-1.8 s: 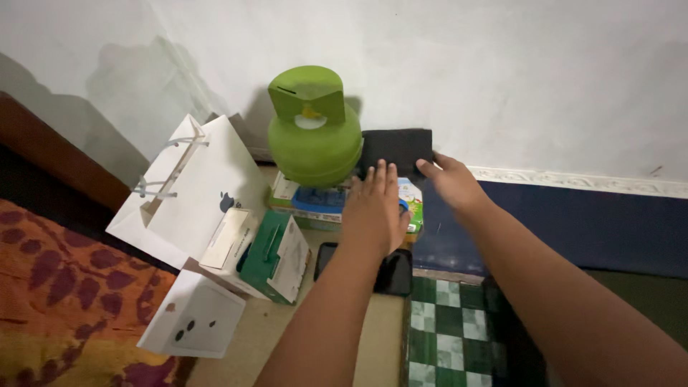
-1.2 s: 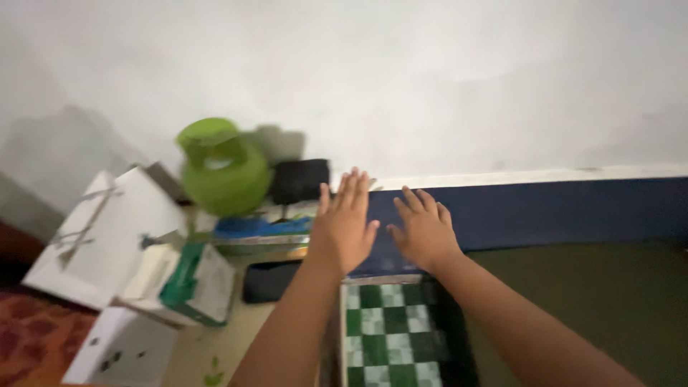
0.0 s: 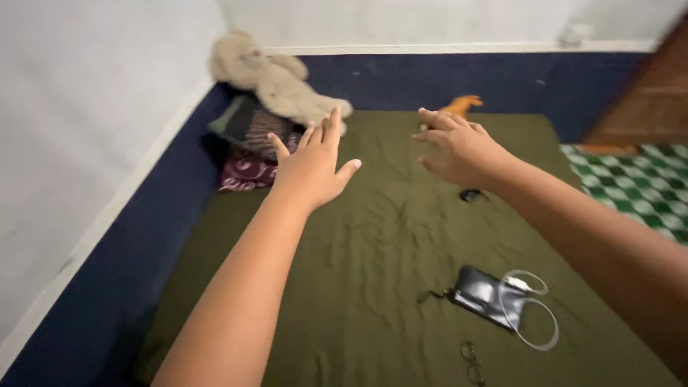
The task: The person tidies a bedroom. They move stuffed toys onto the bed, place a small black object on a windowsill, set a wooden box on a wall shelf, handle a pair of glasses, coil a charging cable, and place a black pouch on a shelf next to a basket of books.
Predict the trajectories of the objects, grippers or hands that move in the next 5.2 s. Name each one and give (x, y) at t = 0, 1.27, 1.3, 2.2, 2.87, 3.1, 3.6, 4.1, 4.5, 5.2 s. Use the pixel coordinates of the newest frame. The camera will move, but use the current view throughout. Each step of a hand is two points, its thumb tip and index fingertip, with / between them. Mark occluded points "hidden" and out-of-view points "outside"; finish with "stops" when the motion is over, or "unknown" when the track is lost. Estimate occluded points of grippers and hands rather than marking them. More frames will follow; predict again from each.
left hand: (356, 165)/(333, 107) outside outside outside outside outside (683, 71)/(658, 56) (621, 53)/(600, 44) (583, 53)/(564, 44) (494, 89)/(478, 82)
right hand: (423, 163)/(416, 138) outside outside outside outside outside outside (621, 35)/(606, 30) (580, 35)/(565, 31) (486, 82)/(477, 79)

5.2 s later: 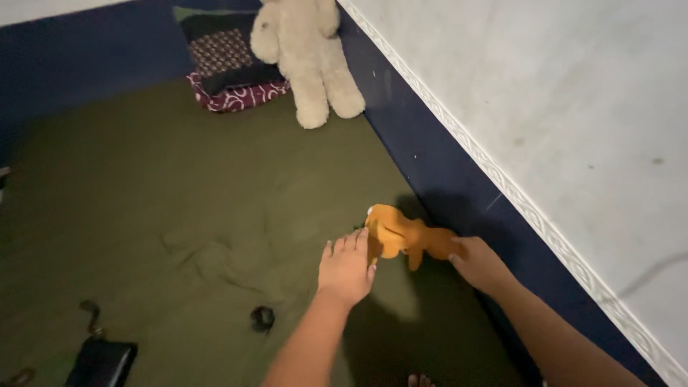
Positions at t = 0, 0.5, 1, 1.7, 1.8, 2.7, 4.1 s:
orange plush kangaroo: (406, 236) (409, 238) (403, 233) (358, 120) (358, 111) (323, 65) (324, 80)
left hand: (372, 268)/(362, 228) (383, 249)/(394, 224) (376, 216)/(376, 207) (329, 119)/(335, 123) (330, 115)/(334, 117) (312, 82)/(316, 54) (291, 68)/(278, 47)
right hand: (453, 257)/(455, 238) (448, 249)/(452, 236) (434, 240)/(440, 226) (384, 112)/(362, 128) (377, 98)/(355, 113) (328, 93)/(332, 73) (328, 74)/(337, 47)

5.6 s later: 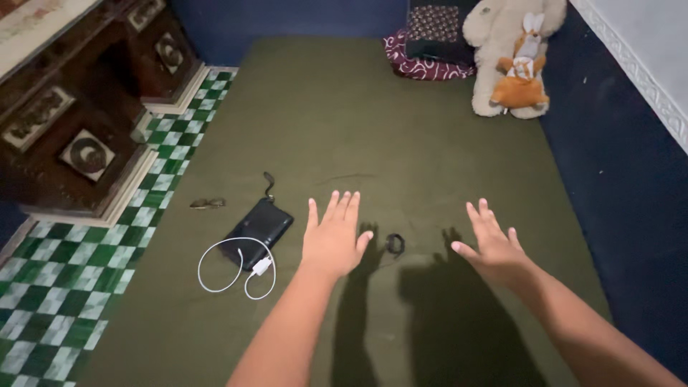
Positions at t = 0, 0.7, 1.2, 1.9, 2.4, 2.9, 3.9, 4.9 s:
black wristwatch: (394, 244) (394, 244) (397, 241) (361, 236) (224, 134) outside outside hidden
left hand: (367, 235)/(353, 194) (370, 259)/(363, 229) (376, 270)/(374, 245) (358, 252)/(352, 226) (236, 178)/(230, 127) outside outside unknown
right hand: (454, 246)/(471, 203) (412, 257)/(416, 230) (399, 259)/(395, 251) (387, 239)/(387, 241) (265, 136)/(266, 134) outside outside unknown

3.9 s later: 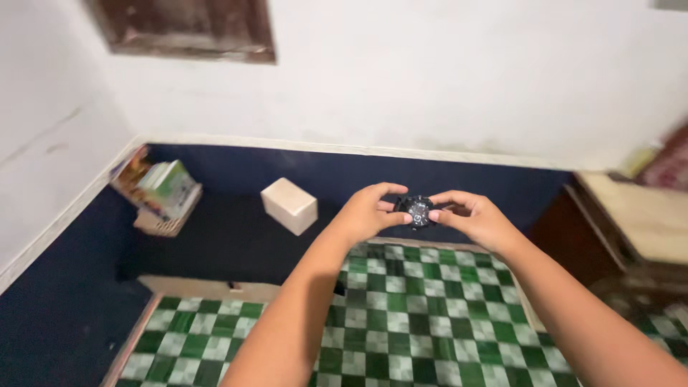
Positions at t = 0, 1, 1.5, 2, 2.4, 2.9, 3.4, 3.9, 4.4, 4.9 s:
black wristwatch: (417, 211) (197, 105) (166, 48) (158, 35) (156, 38) (150, 33) (145, 30) hidden hidden hidden
left hand: (407, 220)/(404, 191) (194, 112)/(187, 100) (161, 54)/(152, 40) (153, 41)/(145, 30) (155, 45)/(148, 35) (147, 44)/(137, 30) (163, 66)/(155, 56) (261, 167)/(256, 157) (271, 202)/(265, 191) (257, 200)/(251, 197)
right hand: (435, 215)/(427, 205) (209, 106)/(205, 98) (179, 54)/(176, 46) (169, 41)/(168, 33) (162, 40)/(163, 33) (159, 41)/(164, 26) (202, 59)/(201, 51) (287, 162)/(291, 157) (306, 213)/(325, 213) (295, 209)/(302, 212)

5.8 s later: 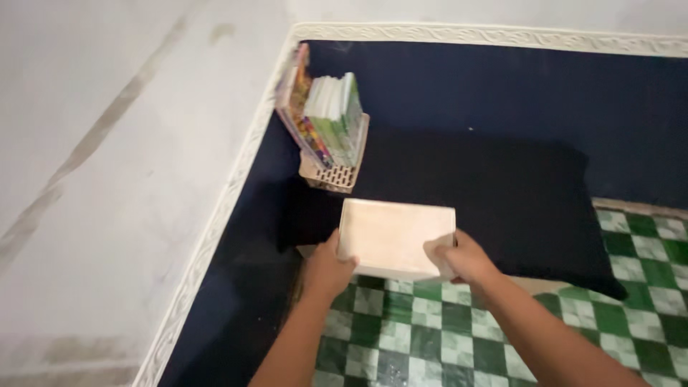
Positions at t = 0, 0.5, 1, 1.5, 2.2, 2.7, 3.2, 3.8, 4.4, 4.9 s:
light wooden box: (397, 239) (355, 277) (343, 282) (342, 275) (339, 268) (338, 276) (356, 293) hidden hidden hidden
left hand: (356, 259)/(339, 228) (323, 293)/(308, 271) (317, 295)/(301, 270) (320, 286)/(306, 267) (323, 286)/(299, 268) (331, 279)/(307, 266) (361, 262)/(344, 235) (668, 205)/(661, 120) unknown
right hand: (434, 247)/(436, 237) (380, 279)/(387, 269) (363, 279)/(369, 276) (366, 283)/(369, 270) (364, 281)/(372, 258) (361, 284)/(369, 264) (382, 269)/(386, 247) outside unknown

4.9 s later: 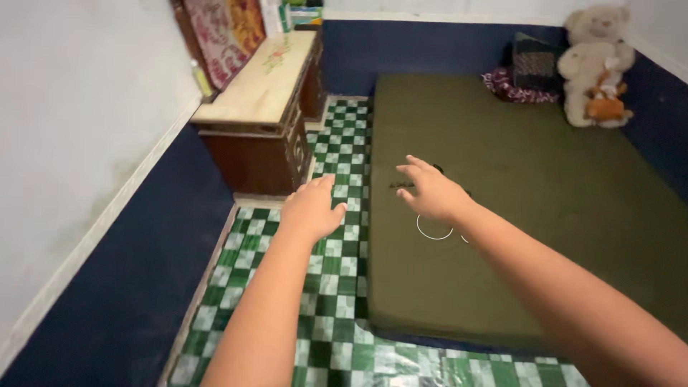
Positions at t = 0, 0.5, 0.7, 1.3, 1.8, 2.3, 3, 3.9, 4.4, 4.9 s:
dark-framed eyeglasses: (400, 186) (400, 186) (400, 186) (400, 186) (400, 186) (400, 186) (405, 188) (462, 77) (480, 110) (437, 304)
left hand: (344, 207)/(330, 174) (342, 158)/(343, 137) (357, 143)/(359, 126) (391, 116)/(398, 106) (395, 145)/(403, 142) (400, 186)/(405, 178) (401, 188)/(403, 191) (452, 74)/(465, 72) (490, 101)/(502, 106) (476, 275)/(495, 301)
right hand: (401, 194)/(401, 167) (410, 167)/(416, 153) (431, 158)/(436, 147) (427, 131)/(433, 126) (408, 163)/(413, 162) (410, 196)/(413, 196) (404, 194)/(407, 194) (478, 92)/(483, 93) (487, 135)/(505, 139) (399, 380)/outside

